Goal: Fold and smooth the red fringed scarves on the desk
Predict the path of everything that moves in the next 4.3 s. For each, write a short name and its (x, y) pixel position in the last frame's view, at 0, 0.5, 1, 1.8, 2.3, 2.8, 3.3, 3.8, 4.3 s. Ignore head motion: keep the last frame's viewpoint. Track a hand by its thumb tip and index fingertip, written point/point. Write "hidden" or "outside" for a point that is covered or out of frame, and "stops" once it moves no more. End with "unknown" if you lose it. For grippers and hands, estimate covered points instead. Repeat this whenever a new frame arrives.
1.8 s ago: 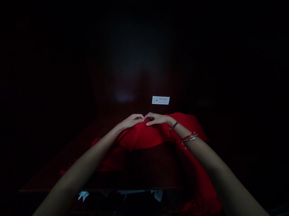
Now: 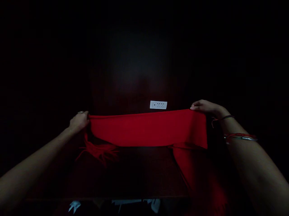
red fringed scarf: (144, 129) (139, 139) (147, 128) (172, 132) (183, 132) (178, 133) (144, 141) (128, 135) (124, 132)
left hand: (88, 118)/(89, 116) (128, 112)/(131, 113) (123, 139)/(128, 138) (153, 129)/(151, 126) (184, 138)/(180, 122) (168, 124)/(165, 122) (125, 134)/(125, 129) (92, 122)/(93, 115) (75, 120)/(79, 114)
right hand: (191, 108)/(192, 110) (148, 123)/(145, 114) unknown

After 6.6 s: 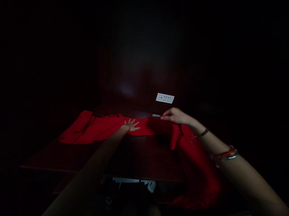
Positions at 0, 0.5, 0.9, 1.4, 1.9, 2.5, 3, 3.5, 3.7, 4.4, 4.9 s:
red fringed scarf: (120, 126) (114, 128) (118, 127) (117, 127) (121, 125) (120, 124) (132, 126) (127, 122) (127, 122) (121, 126) (119, 121)
left hand: (141, 128)/(139, 122) (139, 131)/(138, 127) (140, 132)/(140, 127) (136, 128)/(134, 123) (136, 128)/(137, 124) (136, 131)/(138, 126) (128, 132)/(131, 126) (138, 136)/(138, 128) (136, 133)/(137, 127) (96, 125)/(84, 119) (131, 128)/(132, 122)
right hand: (167, 112)/(167, 112) (149, 133)/(149, 134) (145, 168)/(142, 150) (151, 143)/(144, 145) (149, 136)/(143, 131) (142, 129)/(140, 124) (144, 132)/(148, 127) (147, 130)/(149, 126) (146, 133)/(149, 126) (142, 131)/(147, 126) (143, 129)/(138, 126)

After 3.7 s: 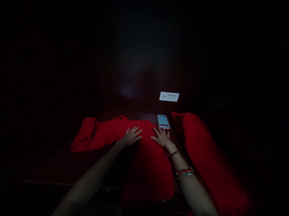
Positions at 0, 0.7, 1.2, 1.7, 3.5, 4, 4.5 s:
red fringed scarf: (129, 126) (123, 130) (121, 126) (121, 124) (123, 130) (131, 133) (136, 141)
left hand: (141, 137)/(141, 130) (98, 131)/(86, 126) (135, 132)/(135, 125) (134, 129)/(135, 126) (100, 125)/(93, 119) (113, 120)/(113, 111) (120, 134)/(115, 127)
right hand: (151, 136)/(154, 129) (147, 135)/(152, 128) (148, 132)/(142, 129) (139, 133)/(138, 128) (145, 125)/(147, 119) (150, 123)/(148, 120) (141, 134)/(146, 124)

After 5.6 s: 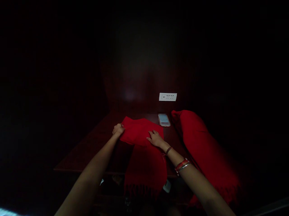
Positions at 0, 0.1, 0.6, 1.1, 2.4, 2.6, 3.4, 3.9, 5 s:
red fringed scarf: (142, 138) (142, 138) (142, 138) (146, 140) (149, 141) (149, 141) (149, 141) (146, 140) (147, 142)
left hand: (124, 128)/(123, 127) (124, 126)/(124, 126) (125, 127)/(123, 127) (142, 122)/(144, 122) (139, 130)/(138, 123) (143, 133)/(140, 122) (129, 128)/(132, 125) (127, 130)/(128, 127) (139, 133)/(138, 126)
right hand: (147, 138)/(149, 131) (147, 138)/(149, 132) (147, 138)/(149, 132) (154, 128)/(153, 126) (159, 118)/(158, 118) (159, 115)/(158, 116) (163, 130)/(164, 124) (154, 130)/(153, 130) (174, 122)/(172, 123)

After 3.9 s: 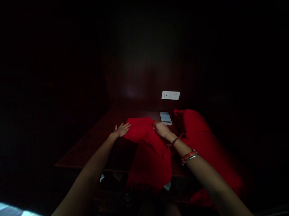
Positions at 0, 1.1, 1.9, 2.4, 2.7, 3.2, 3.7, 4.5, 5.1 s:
left hand: (129, 128)/(130, 125) (141, 132)/(140, 124) (137, 145)/(141, 127) (138, 143)/(141, 126) (138, 140)/(141, 128) (137, 136)/(140, 127) (135, 137)/(140, 128) (134, 136)/(139, 126) (136, 134)/(139, 125)
right hand: (156, 128)/(155, 129) (178, 121)/(176, 122) (159, 126)/(159, 126) (181, 121)/(180, 122) (186, 117)/(188, 119) (159, 126)/(161, 124) (168, 125)/(165, 125) (164, 131)/(162, 128) (166, 125)/(161, 125)

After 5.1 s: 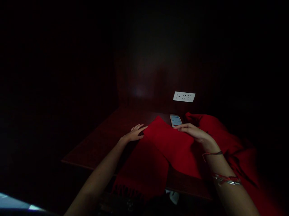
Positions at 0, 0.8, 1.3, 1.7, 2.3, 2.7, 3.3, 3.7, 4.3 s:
red fringed scarf: (163, 145) (155, 146) (155, 141) (154, 144) (150, 143) (150, 144) (149, 144) (149, 144) (155, 141)
left hand: (143, 136)/(147, 127) (143, 134)/(148, 131) (149, 127)/(151, 122) (152, 131)/(152, 126) (148, 131)/(146, 125) (147, 131)/(145, 124) (144, 128)/(144, 122) (145, 128)/(143, 122) (139, 132)/(144, 127)
right hand: (178, 130)/(173, 130) (171, 136)/(169, 129) (166, 131)/(166, 127) (162, 133)/(162, 127) (159, 139)/(157, 131) unknown

